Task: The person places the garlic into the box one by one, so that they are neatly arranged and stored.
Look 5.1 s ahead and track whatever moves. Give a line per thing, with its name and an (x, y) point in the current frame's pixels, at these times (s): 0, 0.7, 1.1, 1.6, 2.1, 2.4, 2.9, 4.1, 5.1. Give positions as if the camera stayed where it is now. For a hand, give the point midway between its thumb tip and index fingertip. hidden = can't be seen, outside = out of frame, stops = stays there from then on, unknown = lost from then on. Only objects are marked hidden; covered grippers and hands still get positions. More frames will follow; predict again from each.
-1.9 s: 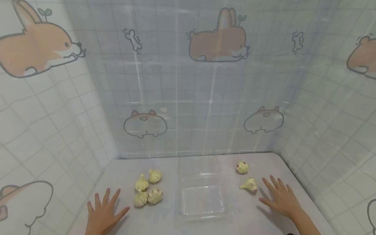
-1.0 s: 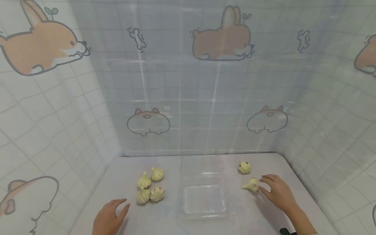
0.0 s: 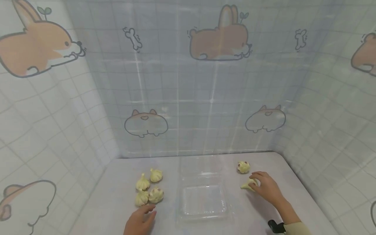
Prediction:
garlic bulb: (251, 185) (251, 184) (250, 184) (250, 184) (249, 184) (248, 184) (248, 182) (226, 173) (195, 178)
left hand: (150, 213) (167, 204) (172, 199) (176, 198) (176, 196) (176, 196) stops
right hand: (246, 183) (244, 184) (243, 184) (242, 185) (241, 185) (240, 185) (239, 185) (222, 167) (190, 172)

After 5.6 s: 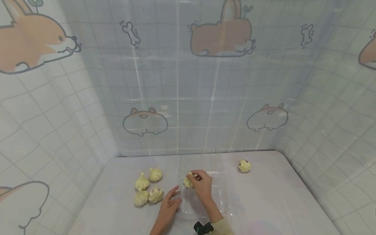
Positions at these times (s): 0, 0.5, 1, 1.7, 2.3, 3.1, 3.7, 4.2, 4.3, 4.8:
garlic bulb: (189, 181) (186, 184) (186, 185) (185, 188) (186, 189) (186, 191) (186, 192) stops
right hand: (183, 176) (182, 177) (181, 179) (180, 182) (180, 184) (178, 185) (176, 186) (183, 180) (187, 179) (209, 171)

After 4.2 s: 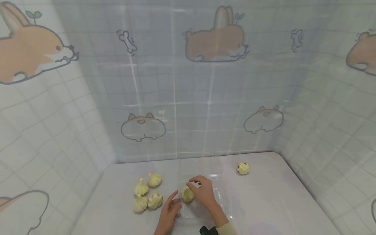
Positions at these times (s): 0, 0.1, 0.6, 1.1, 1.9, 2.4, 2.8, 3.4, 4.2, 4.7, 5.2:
garlic bulb with purple spots: (243, 168) (243, 168) (243, 168) (243, 168) (243, 168) (242, 168) (242, 168) (243, 168) (238, 175) (230, 178) (222, 185)
right hand: (183, 184) (186, 182) (208, 174) (222, 161) (234, 161) (237, 165) (237, 167) (238, 168) (232, 168) (223, 171) (214, 177)

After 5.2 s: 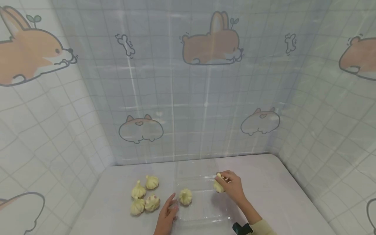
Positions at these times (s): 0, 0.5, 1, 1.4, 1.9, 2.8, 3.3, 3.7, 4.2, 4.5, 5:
garlic bulb with purple spots: (219, 185) (208, 193) (196, 202) (191, 206) (186, 209) (185, 212) stops
right hand: (211, 178) (201, 185) (189, 195) (185, 200) (180, 204) (178, 209) (177, 209) (177, 209) (177, 209) (177, 208) (179, 204)

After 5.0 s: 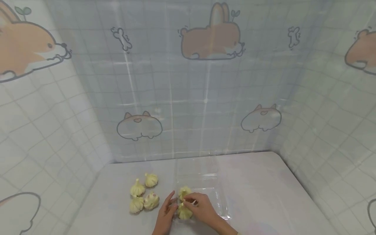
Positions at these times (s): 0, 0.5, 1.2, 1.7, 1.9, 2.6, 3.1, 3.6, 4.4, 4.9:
left hand: (169, 198) (170, 199) (170, 198) (169, 198) (170, 198) (170, 199) (168, 198) (159, 203) (126, 204) (127, 199)
right hand: (178, 203) (187, 195) (208, 184) (213, 184) (215, 184) (216, 187) stops

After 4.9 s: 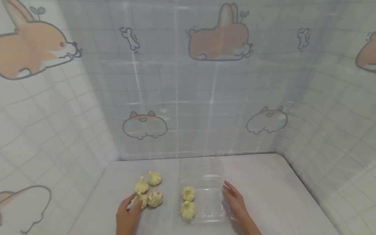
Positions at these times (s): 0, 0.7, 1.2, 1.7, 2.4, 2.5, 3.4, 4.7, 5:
garlic bulb: (142, 202) (142, 202) (143, 206) (143, 203) (164, 192) (168, 190) (192, 183) (202, 187) (203, 188)
left hand: (131, 198) (133, 194) (135, 197) (133, 196) (157, 187) (162, 185) (186, 181) (197, 183) (197, 183)

